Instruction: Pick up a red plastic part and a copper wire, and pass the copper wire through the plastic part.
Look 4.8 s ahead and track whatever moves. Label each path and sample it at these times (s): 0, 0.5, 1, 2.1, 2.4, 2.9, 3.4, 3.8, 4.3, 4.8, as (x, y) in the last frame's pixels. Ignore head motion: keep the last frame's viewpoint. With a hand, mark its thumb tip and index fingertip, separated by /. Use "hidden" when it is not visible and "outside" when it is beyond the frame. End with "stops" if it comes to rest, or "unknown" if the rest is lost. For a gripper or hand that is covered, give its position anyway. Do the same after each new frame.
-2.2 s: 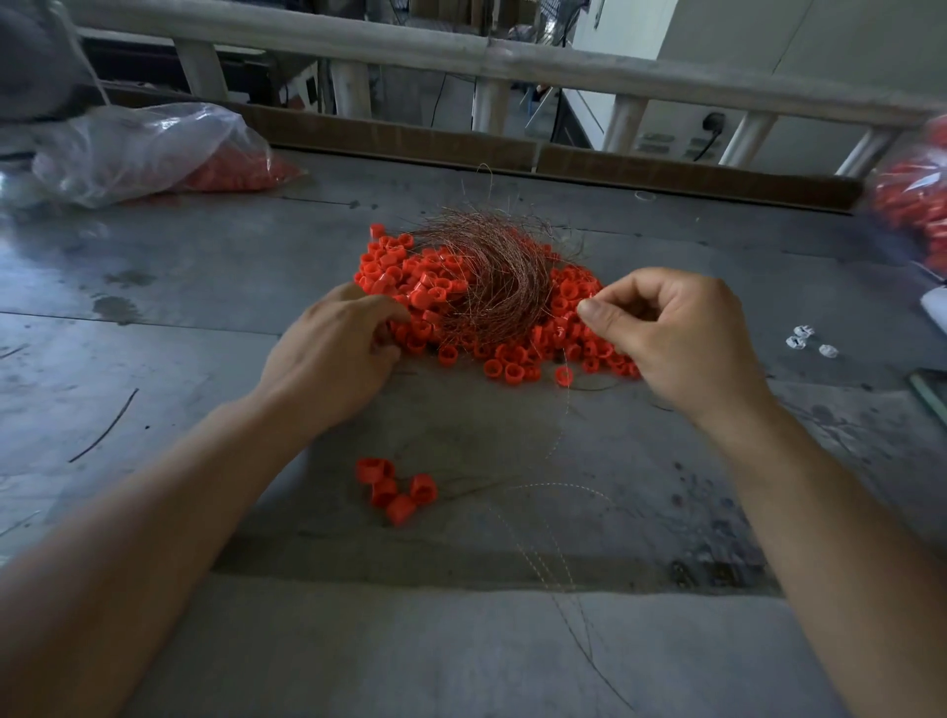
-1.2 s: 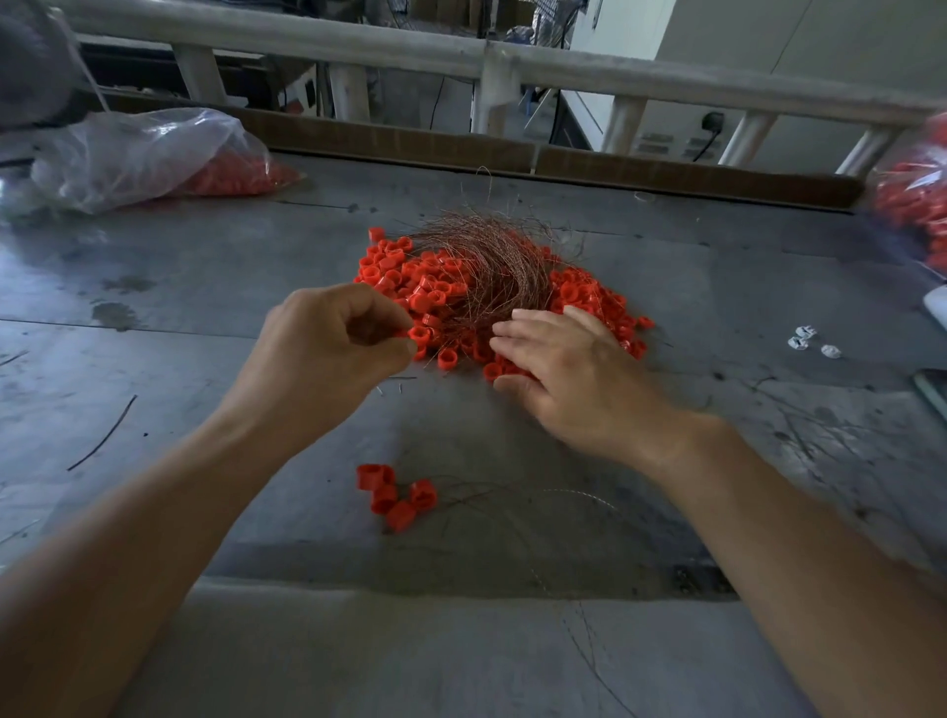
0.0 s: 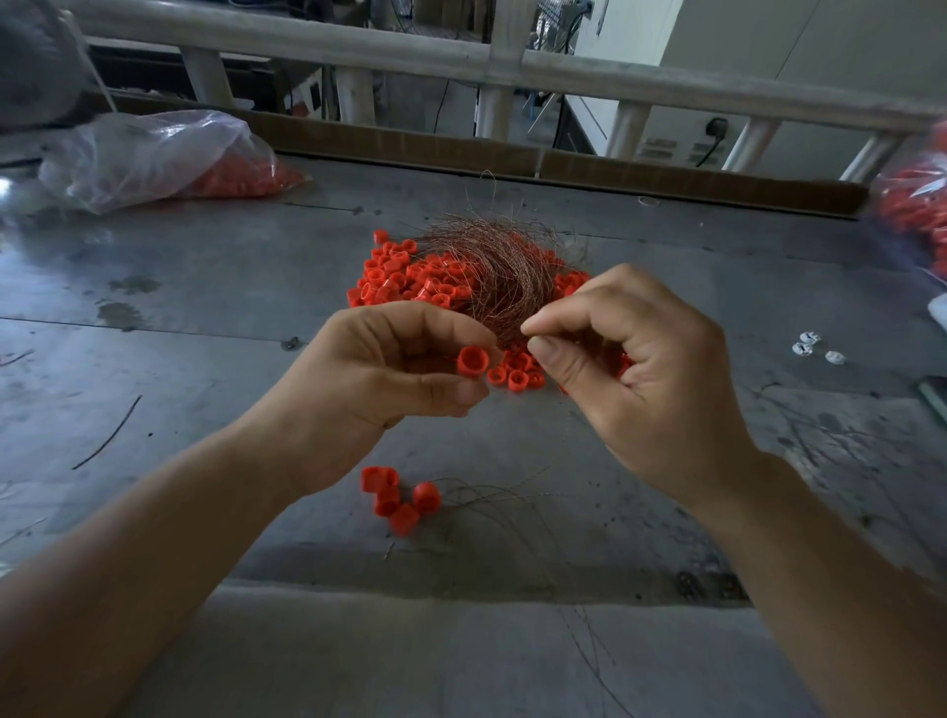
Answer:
red plastic cap: (472, 361) (477, 348) (478, 348) (484, 349) (482, 350) (488, 359) (482, 354) (484, 356) (489, 369) (487, 368)
thin copper wire: (539, 437) (536, 439) (536, 443) (547, 449) (547, 450) (550, 458) (576, 384) (555, 443) (546, 458) (545, 457)
small red plastic insert: hidden hidden hidden hidden hidden hidden (617, 369) (612, 367) (581, 307) (535, 352)
left hand: (481, 412)/(503, 355) (465, 391)/(509, 332) (463, 392)/(512, 328) (455, 373)/(508, 326) (472, 375)/(508, 326) (471, 378)/(516, 346) (469, 375)/(509, 339) (470, 377)/(511, 343) (471, 389)/(517, 359) (472, 387)/(515, 357)
right hand: (530, 332)/(519, 323) (521, 348)/(512, 349) (520, 352)/(510, 355) (524, 359)/(514, 365) (522, 364)/(514, 371) (496, 385)/(484, 380) (621, 321)/(617, 321) (602, 359)/(599, 356) (586, 323)/(569, 295) (538, 337)/(521, 342)

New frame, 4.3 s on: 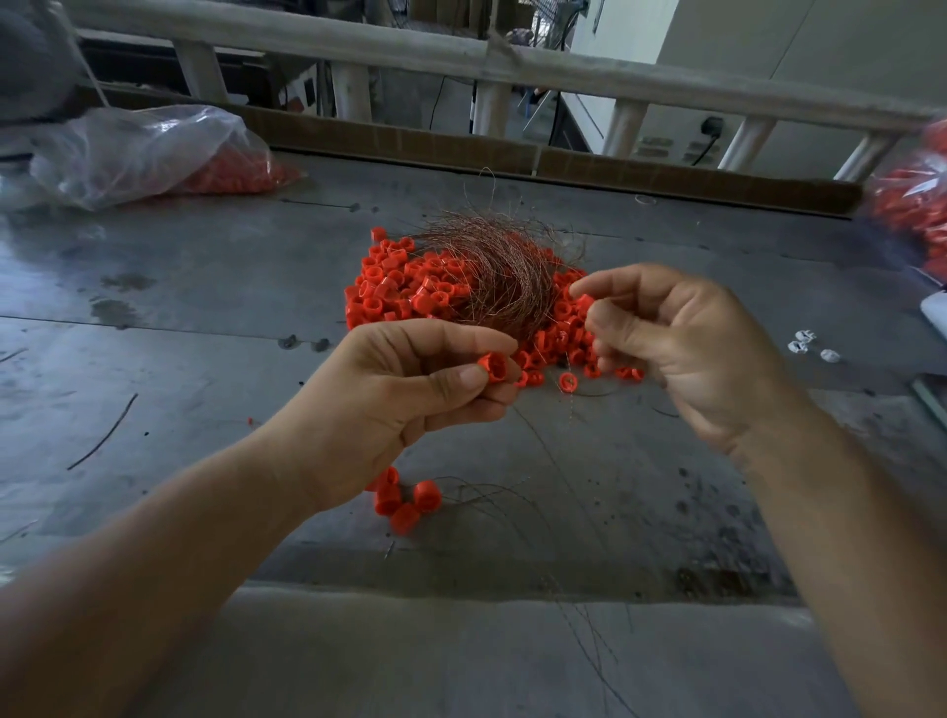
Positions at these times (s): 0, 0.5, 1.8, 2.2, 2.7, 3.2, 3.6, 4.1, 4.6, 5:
red plastic cap: (493, 367) (491, 365) (484, 373) (491, 377) (494, 378) (504, 389) (501, 404) (508, 395) (513, 390) (513, 387)
thin copper wire: (550, 456) (549, 455) (538, 458) (537, 473) (538, 472) (531, 496) (533, 503) (581, 466) (574, 458) (576, 465)
small red plastic insert: (584, 305) (540, 350) (494, 371) (499, 375) (499, 377) (506, 389) (508, 392) (511, 395) (519, 391) (519, 387)
left hand: (475, 387)/(521, 356) (476, 385)/(519, 355) (482, 391)/(508, 359) (493, 399)/(527, 365) (488, 397)/(513, 355) (532, 420)/(532, 322) (525, 439)/(543, 326) (515, 442)/(530, 316) (499, 396)/(521, 317) (505, 398)/(521, 317)
right hand: (589, 321)/(572, 293) (542, 335)/(525, 340) (483, 388)/(482, 337) (487, 390)/(488, 339) (490, 388)/(490, 337) (470, 382)/(479, 395) (488, 407)/(490, 420) (500, 417)/(485, 387) (520, 394)/(478, 357) (512, 377)/(472, 364)

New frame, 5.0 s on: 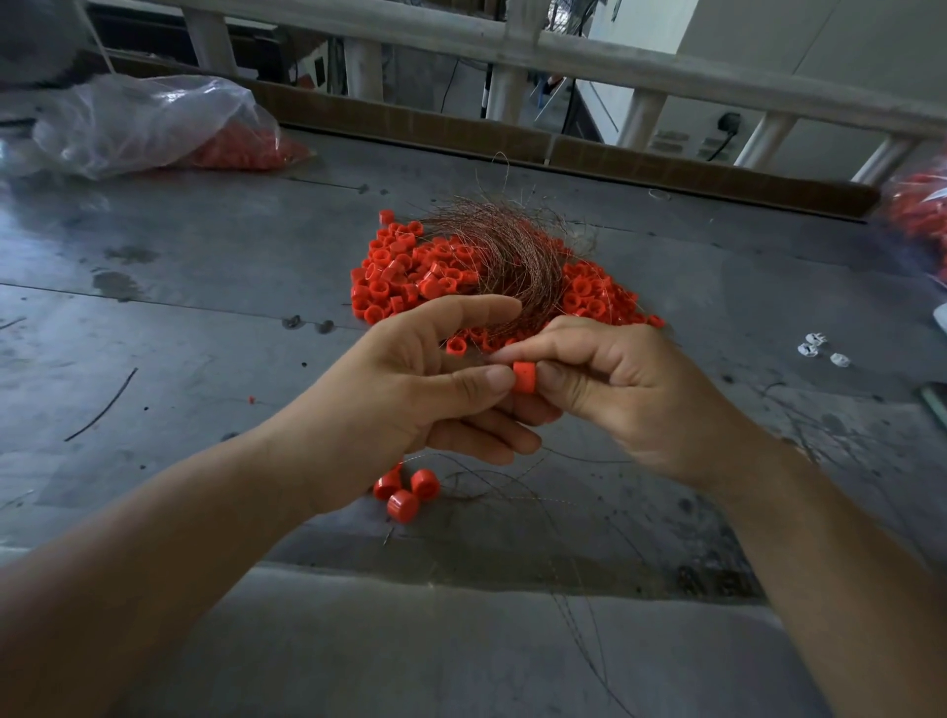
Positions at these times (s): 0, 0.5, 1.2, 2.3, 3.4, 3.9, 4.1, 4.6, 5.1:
red plastic cap: (524, 378) (518, 374) hidden (360, 480) stops
thin copper wire: (584, 460) (582, 472) (557, 471) (501, 473) (527, 499) stops
red plastic cap: hidden hidden hidden hidden (442, 365) (455, 377) (457, 381) (441, 345) (510, 386)
left hand: (516, 388)/(534, 307) (504, 376)/(534, 319) (539, 407)/(546, 300) (444, 407)/(437, 410) (452, 383)/(461, 365) (468, 395)/(479, 372) (468, 400)/(479, 378) (451, 358)/(462, 335) (523, 393)/(551, 353)
right hand: (522, 367)/(482, 353) (517, 355)/(475, 361) (488, 396)/(477, 407) (473, 460)/(468, 450) (548, 333)/(542, 310) (499, 360)/(497, 306) (526, 330)/(523, 313) (504, 371)/(493, 343) (500, 340)/(486, 297)

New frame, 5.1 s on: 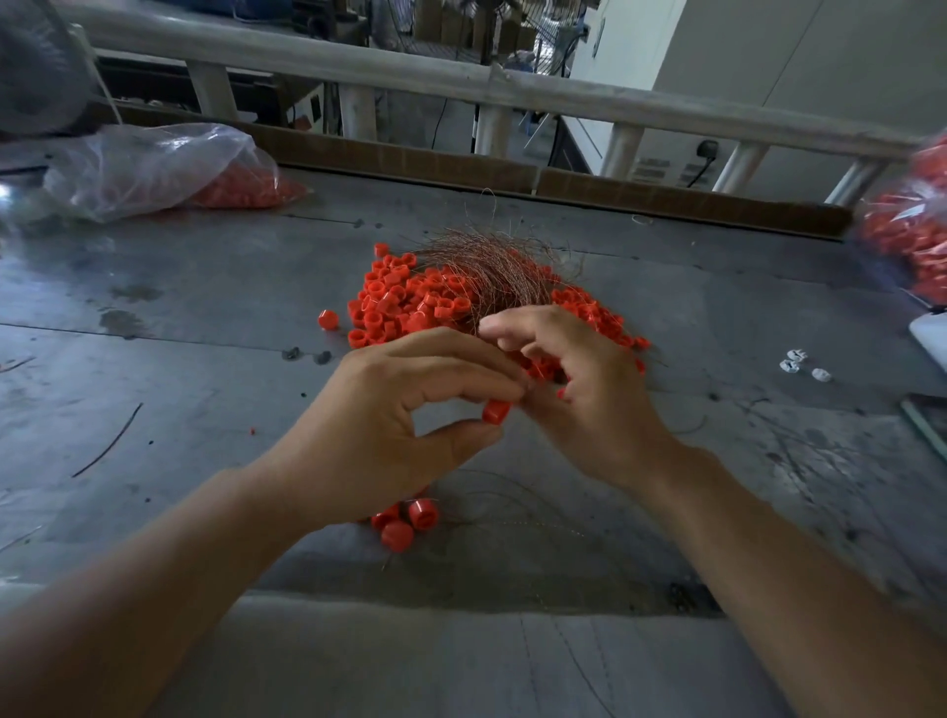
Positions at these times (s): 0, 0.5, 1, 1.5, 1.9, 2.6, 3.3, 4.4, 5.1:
red plastic cap: (497, 410) (463, 350) (477, 363) (472, 362) (474, 367) (475, 374) (494, 364) (488, 364) (483, 358)
thin copper wire: (511, 486) (513, 483) (512, 480) (513, 482) (515, 483) (528, 481) (549, 451) (561, 445) (612, 429)
left hand: (510, 417)/(535, 378) (484, 386)/(490, 334) (477, 394)/(503, 354) (473, 397)/(494, 350) (483, 406)/(493, 357) (485, 414)/(491, 366) (485, 382)/(513, 345) (470, 389)/(509, 352) (467, 380)/(505, 353)
right hand: (489, 366)/(474, 325) (528, 329)/(515, 321) (515, 347)/(508, 355) (513, 358)/(507, 361) (497, 373)/(492, 379) (499, 379)/(504, 394) (512, 368)/(515, 382) (512, 375)/(491, 375) (542, 326)/(555, 340)

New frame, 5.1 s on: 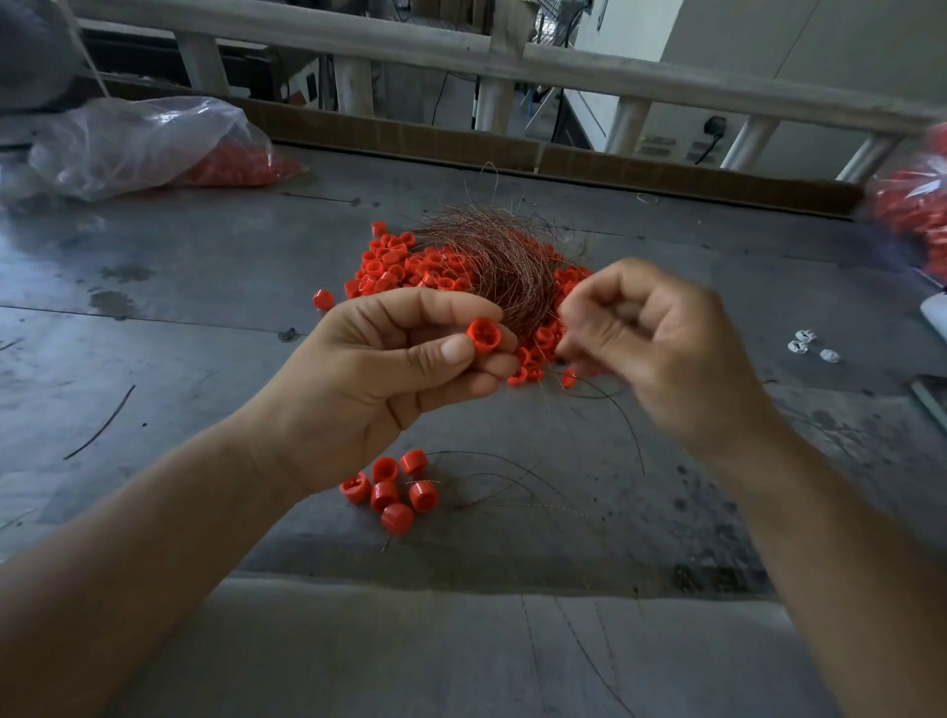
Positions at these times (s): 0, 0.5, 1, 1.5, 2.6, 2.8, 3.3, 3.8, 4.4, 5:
red plastic cap: (484, 335) (478, 336) (488, 353) (490, 361) (489, 372) (489, 377) (495, 376) (497, 379) (508, 371) (495, 376)
thin copper wire: (618, 407) (577, 406) (610, 423) (608, 432) (551, 444) (552, 446) (558, 465) (559, 470) (553, 472) (560, 490)
small red plastic insert: hidden (586, 364) (591, 313) (539, 336) (498, 371) (498, 375) (501, 376) (501, 377) (511, 371) (499, 375)
left hand: (468, 357)/(507, 329) (466, 361)/(500, 331) (468, 375)/(509, 347) (472, 380)/(516, 351) (483, 387)/(507, 359) (484, 395)/(511, 364) (484, 391)/(516, 375) (486, 401)/(524, 383) (531, 394)/(520, 297) (505, 361)/(548, 322)
right hand: (546, 302)/(559, 316) (565, 343)/(574, 355) (582, 310)/(577, 308) (543, 346)/(520, 328) (486, 391)/(483, 348) (484, 398)/(483, 353) (485, 393)/(490, 355) (484, 397)/(491, 357) (484, 380)/(472, 379) (477, 381)/(475, 383)

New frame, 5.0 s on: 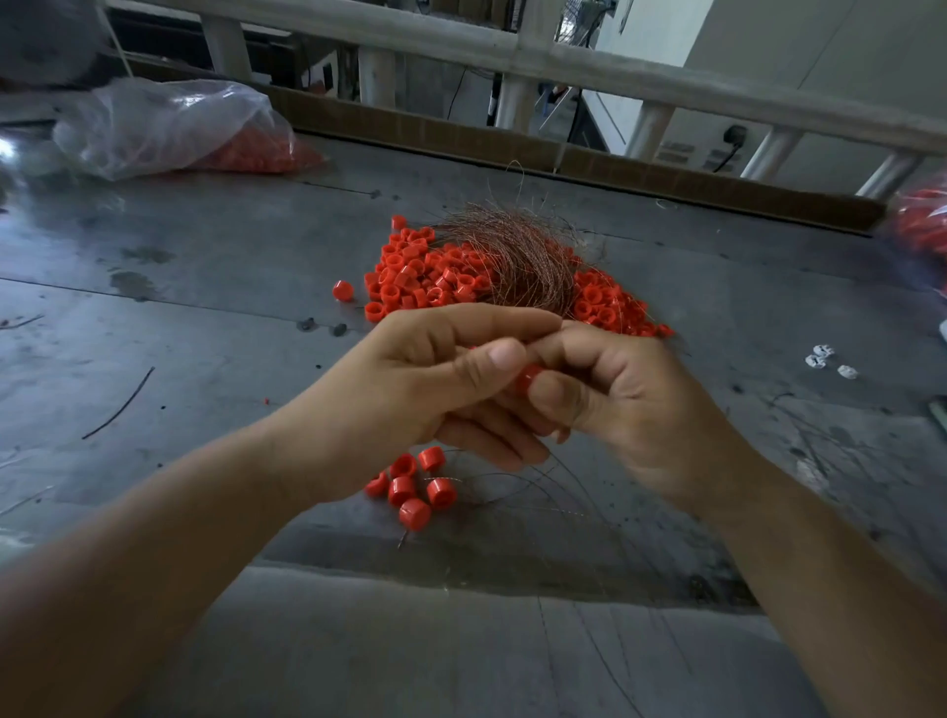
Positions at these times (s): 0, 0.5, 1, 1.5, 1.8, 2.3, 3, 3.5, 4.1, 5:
red plastic cap: (527, 378) (533, 364) (536, 383) (523, 408) (543, 402) (467, 338) (408, 447) stops
thin copper wire: (589, 496) (589, 488) (577, 498) (567, 521) (571, 521) (546, 438) (520, 468) (561, 498) stops
red plastic cap: (343, 290) (343, 290) (343, 290) (343, 290) (343, 290) hidden hidden (343, 299) (437, 322) (419, 303)
left hand: (539, 363)/(581, 326) (524, 383)/(574, 350) (526, 398)/(563, 325) (560, 428)/(576, 292) (561, 426)/(575, 273) (469, 321)/(506, 258) (456, 365)/(422, 379) (350, 305)/(348, 283) (441, 339)/(459, 307) (421, 309)/(426, 280)
right hand: (508, 382)/(503, 383) (521, 380)/(533, 343) (514, 391)/(501, 356) (502, 420)/(500, 415) (504, 419)/(511, 419) (514, 385)/(501, 371) (489, 452)/(496, 453) (506, 412)/(518, 424) (534, 380)/(526, 384) (525, 383)/(525, 386)

